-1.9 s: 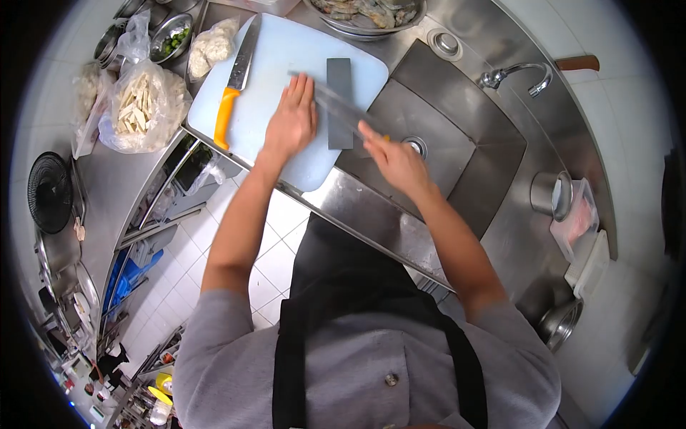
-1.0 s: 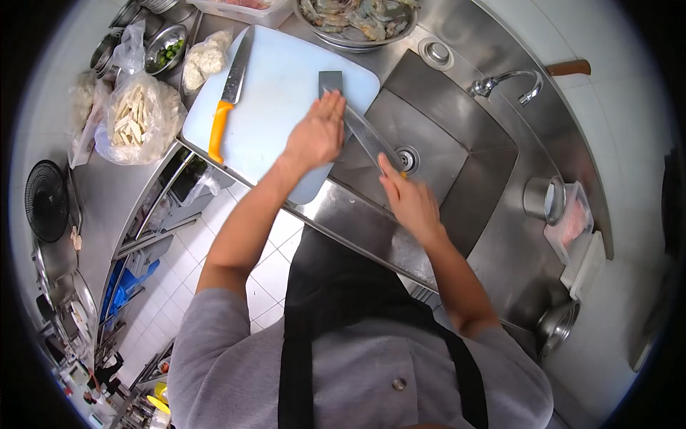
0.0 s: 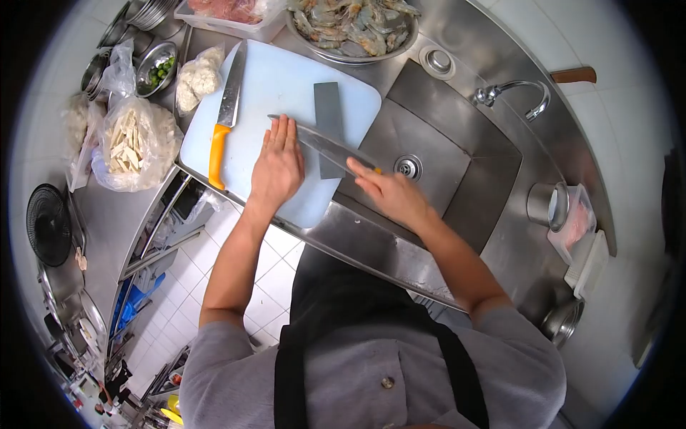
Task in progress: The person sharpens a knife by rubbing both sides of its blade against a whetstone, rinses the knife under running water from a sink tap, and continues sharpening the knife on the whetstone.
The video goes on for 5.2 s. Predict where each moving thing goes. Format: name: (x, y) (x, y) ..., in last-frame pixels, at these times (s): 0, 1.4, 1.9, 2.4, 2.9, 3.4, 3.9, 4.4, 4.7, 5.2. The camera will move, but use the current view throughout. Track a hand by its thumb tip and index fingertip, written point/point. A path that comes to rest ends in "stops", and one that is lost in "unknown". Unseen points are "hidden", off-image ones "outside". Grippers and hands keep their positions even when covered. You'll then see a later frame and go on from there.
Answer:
large chef's knife with yellow handle: (345, 157) (382, 173) (366, 147) (355, 144) (390, 196) (387, 186) (363, 143) (354, 134) (359, 159) (343, 121)
left hand: (293, 144)/(286, 117) (354, 151)/(342, 123) (337, 130)/(327, 102) (324, 121)/(320, 96) (362, 181)/(350, 153) (354, 167)/(347, 140) (332, 119)/(327, 95) (323, 112)/(316, 87) (327, 137)/(321, 110) (309, 99)/(306, 73)
right hand: (357, 173)/(349, 152) (393, 178)/(404, 197) (376, 157)/(390, 178) (362, 151)/(374, 171) (399, 203)/(415, 222) (397, 192)/(414, 210) (371, 148)/(385, 169) (361, 140)/(375, 160) (358, 158)/(376, 174) (342, 127)/(362, 145)

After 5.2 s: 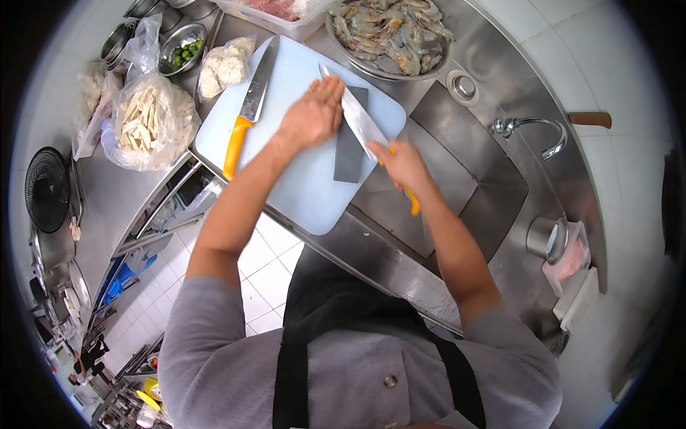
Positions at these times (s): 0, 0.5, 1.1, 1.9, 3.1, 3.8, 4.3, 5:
large chef's knife with yellow handle: (368, 134) (365, 115) (401, 215) (413, 186) (392, 255) (381, 186) (368, 151) (358, 123)
grey rectangular whetstone: (350, 135) (350, 135) (350, 135) (352, 135) (346, 172) stops
left hand: (337, 107)/(337, 81) (334, 91)/(334, 67) (379, 193)/(372, 166) (364, 171)/(330, 145) (381, 244)/(369, 210) (362, 160)/(359, 129) (344, 129)/(346, 100) (332, 98)/(332, 72)
right hand: (367, 141)/(383, 161) (363, 126)/(381, 146) (404, 221)/(420, 235) (417, 199)/(426, 215) (395, 260)/(406, 270) (382, 199)/(394, 217) (367, 164)/(380, 183) (357, 132)/(373, 153)

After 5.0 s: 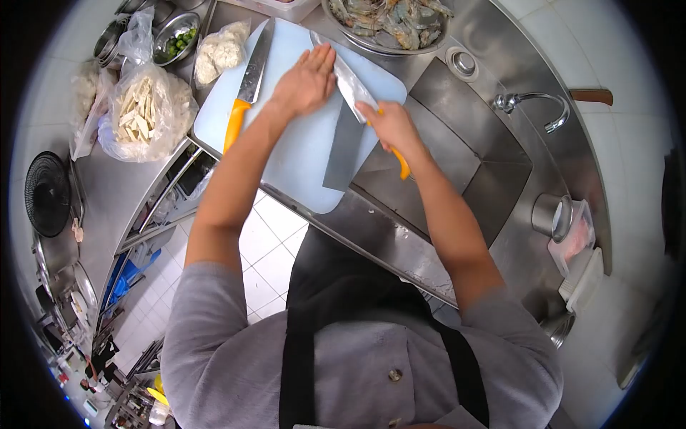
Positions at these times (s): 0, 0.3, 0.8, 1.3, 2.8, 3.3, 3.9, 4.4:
large chef's knife with yellow handle: (358, 99) (378, 163) (403, 220) (397, 175) (390, 157) (382, 145) (343, 123) (408, 190)
left hand: (331, 75)/(330, 50) (352, 143)/(352, 112) (384, 203)/(377, 174) (375, 154)/(370, 127) (348, 135)/(350, 107) (337, 118)/(339, 91) (296, 127)/(286, 100) (365, 174)/(369, 145)
right hand: (358, 107)/(375, 128) (380, 174)/(394, 192) (408, 224)/(420, 237) (400, 191)/(412, 209) (394, 190)/(393, 163) (386, 176)/(386, 149) (368, 151)/(357, 133) (415, 215)/(412, 193)

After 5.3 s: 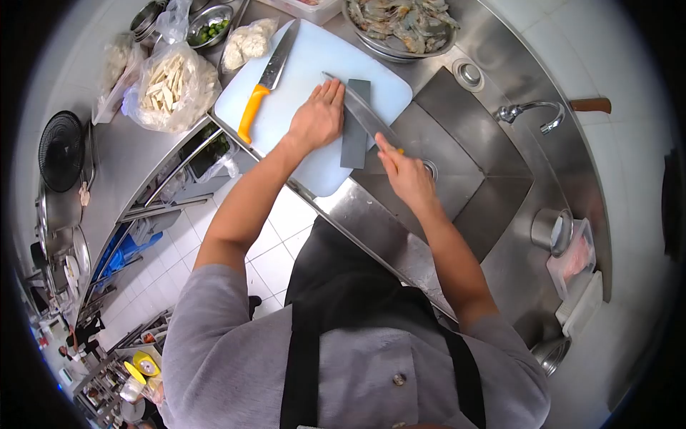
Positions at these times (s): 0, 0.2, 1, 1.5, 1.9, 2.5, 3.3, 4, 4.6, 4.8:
large chef's knife with yellow handle: (377, 130) (383, 166) (400, 175) (401, 188) (397, 178) (396, 142) (398, 191) (391, 164) (384, 194) (375, 125)
left hand: (338, 117)/(340, 91) (343, 151)/(346, 122) (366, 160)/(366, 131) (363, 168)/(368, 140) (358, 160)/(360, 132) (261, 105)/(262, 103) (372, 165)/(365, 130) (378, 141)/(371, 110) (364, 169)/(364, 136) (355, 97)/(356, 72)
right hand: (384, 165)/(382, 144) (390, 198)/(387, 176) (408, 203)/(405, 182) (405, 216)/(405, 196) (403, 205)/(401, 184) (402, 175)/(395, 149) (407, 202)/(410, 215) (398, 173)/(403, 192) (390, 195)/(397, 212) (382, 134)/(387, 154)

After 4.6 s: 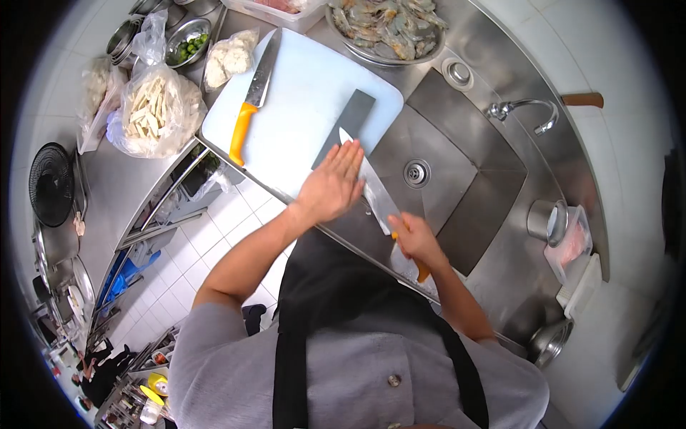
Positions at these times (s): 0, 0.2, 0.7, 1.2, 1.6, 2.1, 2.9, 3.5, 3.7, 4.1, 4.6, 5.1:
large chef's knife with yellow handle: (383, 206) (368, 137) (366, 141) (362, 111) (362, 108) (389, 175) (469, 243) (491, 176) (479, 164) (488, 179) (503, 212) (503, 238)
left hand: (361, 183)/(358, 150) (346, 110)/(345, 83) (341, 112)/(342, 84) (339, 95)/(341, 71) (339, 88)/(341, 66) (368, 156)/(367, 131) (498, 135)/(511, 119) (443, 137)/(436, 135) (452, 149)/(442, 162) (482, 146)/(478, 161) (485, 143)/(480, 158) (466, 153)/(463, 160)
right hand: (389, 207)/(396, 222) (376, 145)/(382, 165) (370, 146)/(378, 165) (361, 121)/(372, 139) (360, 117)/(372, 135) (389, 182)/(401, 201) (465, 251)/(459, 266) (487, 179)/(485, 190) (475, 169)/(478, 177) (481, 197)/(482, 174) (495, 240)/(503, 220) (492, 265)/(501, 248)

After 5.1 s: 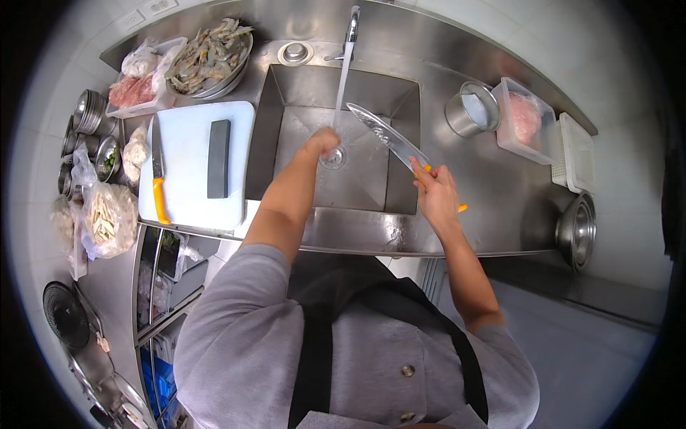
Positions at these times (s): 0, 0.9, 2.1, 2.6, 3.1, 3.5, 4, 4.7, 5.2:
large chef's knife with yellow handle: (407, 152) (363, 159) (336, 150) (283, 122) (268, 118) (280, 195) (253, 177) (271, 191) (282, 206)
grey rectangular whetstone: (219, 159) (219, 159) (219, 159) (219, 159) (219, 159) (218, 159) (219, 159) (216, 172) (211, 175)
left hand: (336, 108)/(342, 115) (309, 124)/(321, 112) (294, 138)/(307, 125) (213, 113)/(221, 145) (219, 136)/(224, 139) (235, 199)/(201, 185) (227, 195)/(206, 187) (235, 211)/(207, 204) (255, 206)/(231, 185)
right hand: (416, 185)/(411, 163) (377, 196)/(374, 173) (360, 187)/(352, 169) (355, 148)/(328, 131) (315, 158)/(301, 134) (292, 196)/(315, 204) (258, 181)/(280, 190) (279, 192)/(306, 198) (288, 207)/(313, 207)

